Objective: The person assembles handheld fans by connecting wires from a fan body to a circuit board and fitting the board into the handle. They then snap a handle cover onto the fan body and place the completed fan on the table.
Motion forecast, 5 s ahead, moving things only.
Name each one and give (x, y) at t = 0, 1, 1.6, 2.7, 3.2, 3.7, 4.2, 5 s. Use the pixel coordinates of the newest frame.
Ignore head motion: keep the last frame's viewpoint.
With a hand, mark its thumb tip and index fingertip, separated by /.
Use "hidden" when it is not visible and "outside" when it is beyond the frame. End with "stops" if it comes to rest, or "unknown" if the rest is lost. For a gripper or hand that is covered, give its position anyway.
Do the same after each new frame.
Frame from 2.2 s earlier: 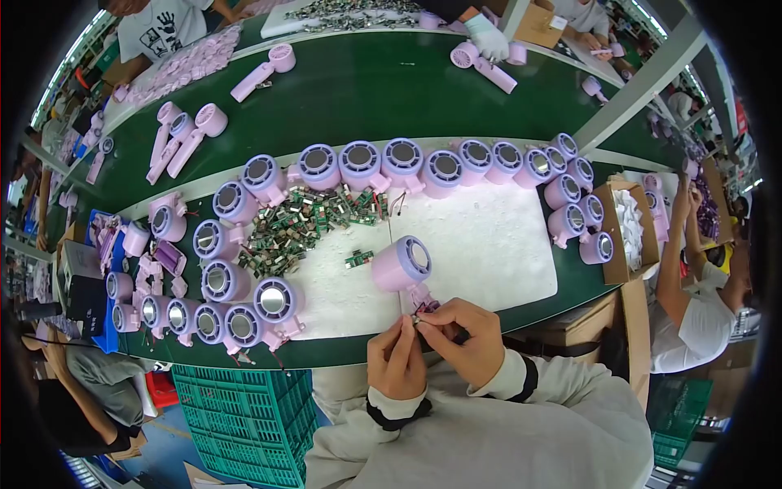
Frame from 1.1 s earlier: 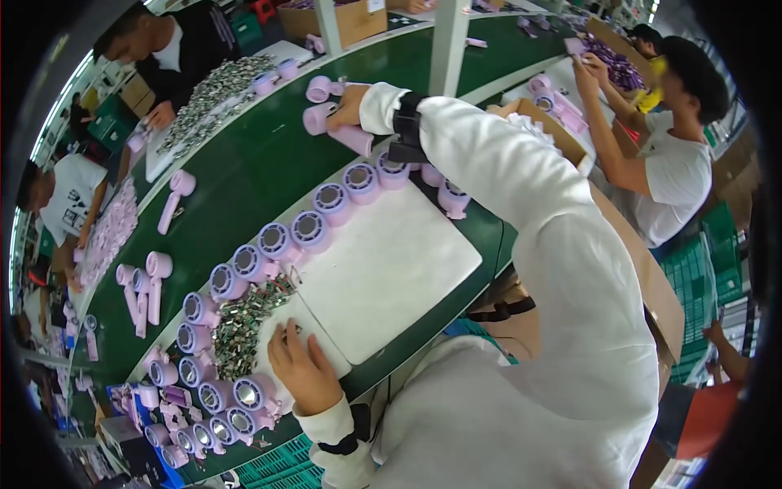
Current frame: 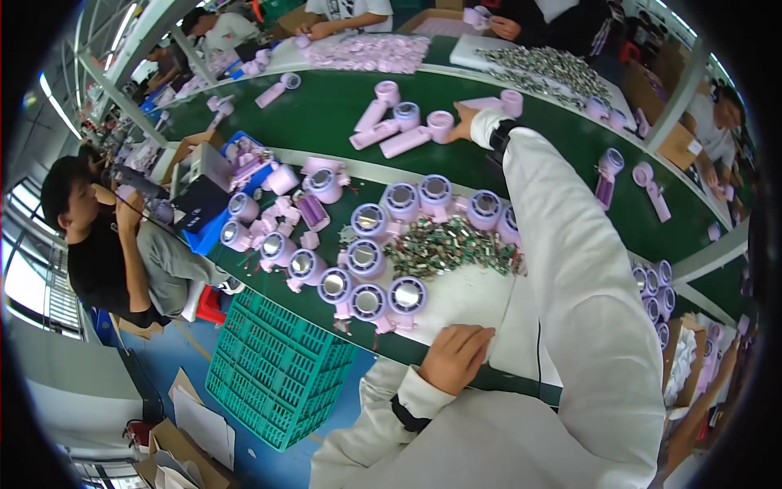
pink and lilac handheld fan: (419, 134) (520, 342) (521, 346) (523, 352) (522, 358) (522, 352) stops
small green circuit board: hidden (472, 329) (484, 373) (500, 352) (506, 356) (502, 344) (500, 346) (505, 352)
left hand: (481, 344)/(491, 328) (472, 332)/(476, 319) (482, 379)/(492, 365) (483, 358)/(497, 341) (489, 365)/(503, 346) (493, 353)/(501, 334) (493, 353)/(501, 335) (493, 359)/(506, 342)
right hand: (442, 138)/(453, 108) (543, 306)/(566, 306) (509, 360)/(503, 342) (508, 363)/(509, 357) (507, 369)/(511, 363) (518, 373)/(509, 359) (511, 362)/(513, 352) (518, 362)/(520, 353)

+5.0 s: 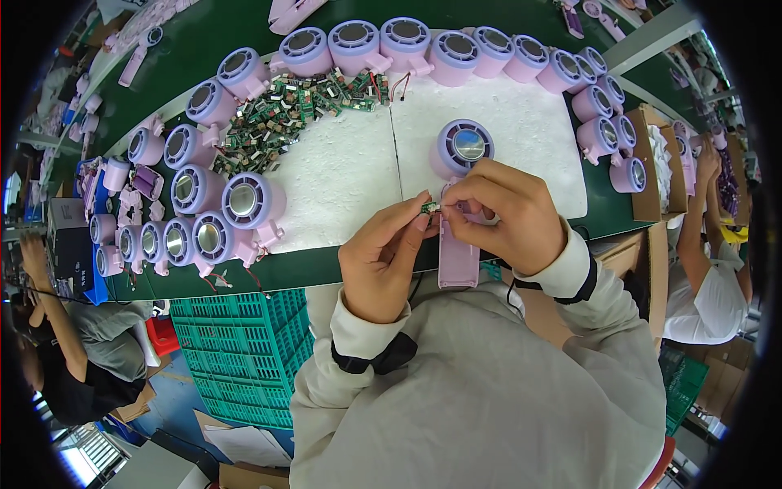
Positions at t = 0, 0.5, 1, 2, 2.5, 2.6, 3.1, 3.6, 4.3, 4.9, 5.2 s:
pink and lilac handheld fan: (459, 196) (463, 199) (463, 196) (476, 196) outside outside outside stops
pink and lilac handheld fan: (296, 12) (296, 12) (296, 12) (296, 12) (296, 12) (296, 12) outside hidden (475, 203) (459, 180) (450, 192)
small green circuit board: (430, 208) (433, 213) (430, 214) (456, 206) (556, 3) outside hidden hidden hidden hidden hidden
small green circuit board: hidden hidden hidden hidden hidden hidden (358, 143) (330, 149) (314, 145) (411, 225) (427, 239)
left hand: (422, 224)/(426, 194) (424, 231)/(428, 200) (420, 232)/(424, 201) (437, 232)/(448, 194) (325, 138)/(322, 107) (326, 141)/(322, 110) (367, 177)/(360, 138) (342, 177)/(329, 143) (331, 171)/(320, 147) (431, 226)/(433, 198) (433, 249)/(439, 221)
right hand: (459, 215)/(454, 201) (459, 218)/(458, 207) (456, 219)/(456, 206) (476, 220)/(475, 208) (580, 17)/(568, 21) outside outside outside (465, 220)/(448, 183) (458, 204)/(439, 191) (455, 212)/(439, 204)

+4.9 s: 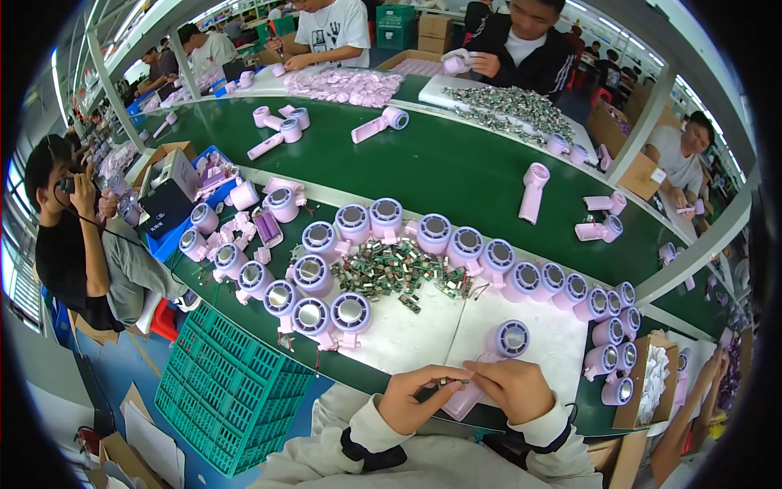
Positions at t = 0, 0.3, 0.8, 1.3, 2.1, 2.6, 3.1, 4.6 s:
pink and lilac handheld fan: (486, 367) (478, 372) (468, 382) (465, 380) (467, 379) (467, 377) (471, 377) (474, 365)
small green circuit board: (440, 383) (445, 396) (428, 375) (431, 371) (425, 361) (424, 371) (444, 376) (446, 365)
left hand: (453, 389)/(463, 371) (446, 404)/(459, 388) (426, 386)/(430, 368) (430, 378)/(433, 358) (423, 371)/(424, 350) (416, 381)/(422, 358) (432, 384)/(441, 360) (437, 373)/(449, 355)
right hand: (477, 382)/(469, 369) (473, 386)/(465, 377) (456, 390)/(457, 380) (456, 390)/(455, 380) (452, 393)/(452, 380) (455, 393)/(453, 381) (459, 392)/(460, 383) (466, 384)/(465, 371)

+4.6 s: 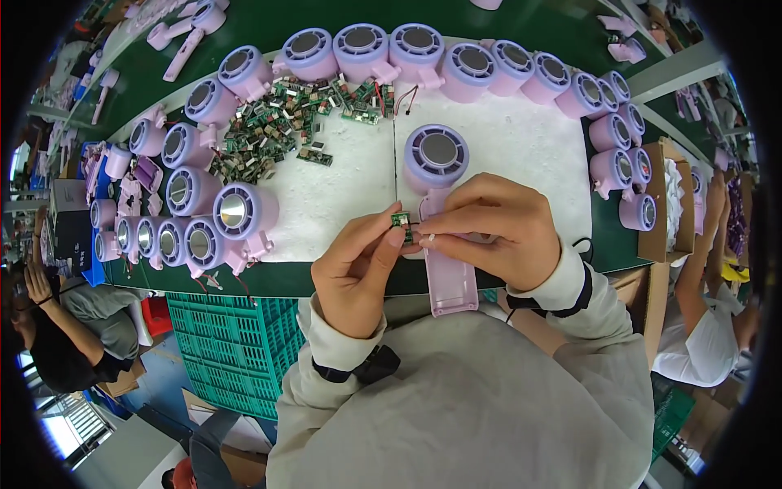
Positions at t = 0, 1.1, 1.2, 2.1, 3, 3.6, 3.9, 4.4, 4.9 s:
pink and lilac handheld fan: (442, 210) (445, 214) (444, 214) (441, 220) (461, 211) outside outside stops
pink and lilac handheld fan: outside outside outside outside outside outside outside outside (461, 195)
small green circuit board: (402, 222) (427, 236) (426, 236) (426, 236) (451, 223) hidden hidden hidden hidden
small green circuit board: (314, 156) (314, 156) (314, 156) (314, 156) (314, 156) (320, 163) (345, 181) (358, 180) (344, 202)
left hand: (395, 239)/(401, 207) (410, 254)/(420, 225) (411, 255)/(421, 225) (406, 257)/(420, 227) (427, 250)/(428, 212) (362, 189)/(340, 165) (366, 189)/(346, 166) (371, 194)/(362, 186) (367, 207)/(354, 184)
right hand: (440, 243)/(429, 226) (457, 244)/(448, 230) (455, 245)/(447, 232) (457, 245)/(454, 239) (465, 238)/(465, 227) outside outside outside (524, 279)/(552, 270)

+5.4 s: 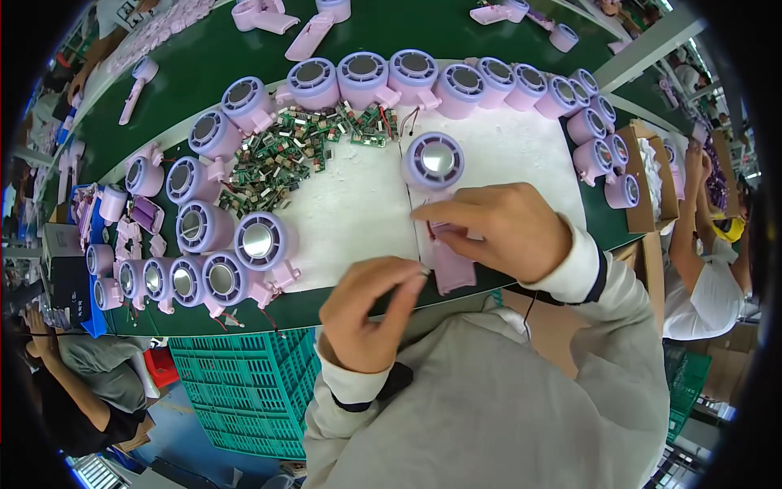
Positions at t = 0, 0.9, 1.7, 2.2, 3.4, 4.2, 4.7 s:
pink and lilac handheld fan: (442, 208) (452, 224) (461, 241) (460, 239) (456, 234) (460, 230) (462, 227)
small green circuit board: (422, 273) (417, 263) (427, 251) (436, 256) (434, 250) (445, 250) (447, 243)
left hand: (409, 279)/(406, 263) (418, 281)/(414, 260) (414, 265)/(416, 235) (424, 273)/(430, 247) (423, 266)/(425, 238) (430, 271)/(435, 244) (432, 267)/(433, 242)
right hand: (446, 243)/(432, 216) (438, 247)/(430, 234) (450, 258)/(445, 245) (454, 259)/(448, 246) (458, 259)/(450, 245) (462, 261)/(458, 250) (459, 247)/(456, 234)

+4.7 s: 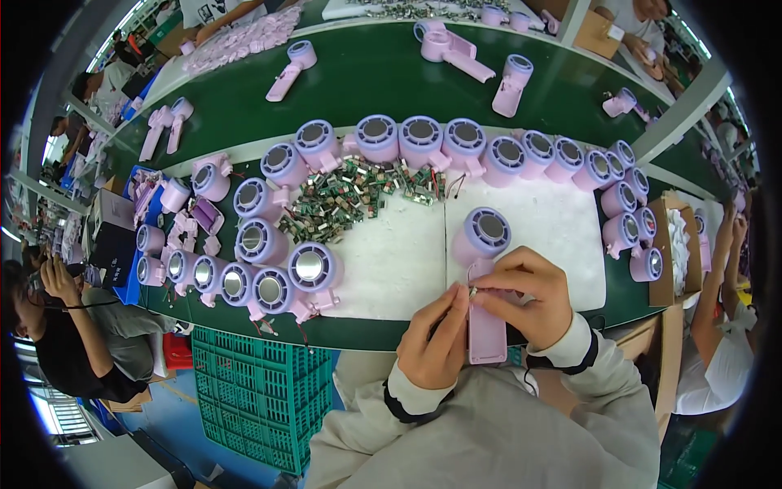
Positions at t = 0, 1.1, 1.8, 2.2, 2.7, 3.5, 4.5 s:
pink and lilac handheld fan: (484, 278) (599, 83) (602, 117) stops
pink and lilac handheld fan: (512, 84) (512, 84) (599, 78) (556, 231) (473, 263) (455, 256) (451, 274)
small green circuit board: hidden hidden hidden (400, 237) (409, 266) (472, 331) (409, 281)
left hand: (456, 311)/(460, 289) (396, 230)/(386, 204) (401, 235)/(395, 209) (395, 253)/(395, 227) (408, 280)/(403, 267) (449, 342)/(460, 334) (411, 295)/(406, 268)
right hand: (482, 297)/(481, 286) (598, 84)/(591, 70) (552, 89)/(551, 99) (584, 269)/(585, 269) (477, 299)/(493, 282) (452, 283)/(438, 275) (444, 293)/(438, 283)

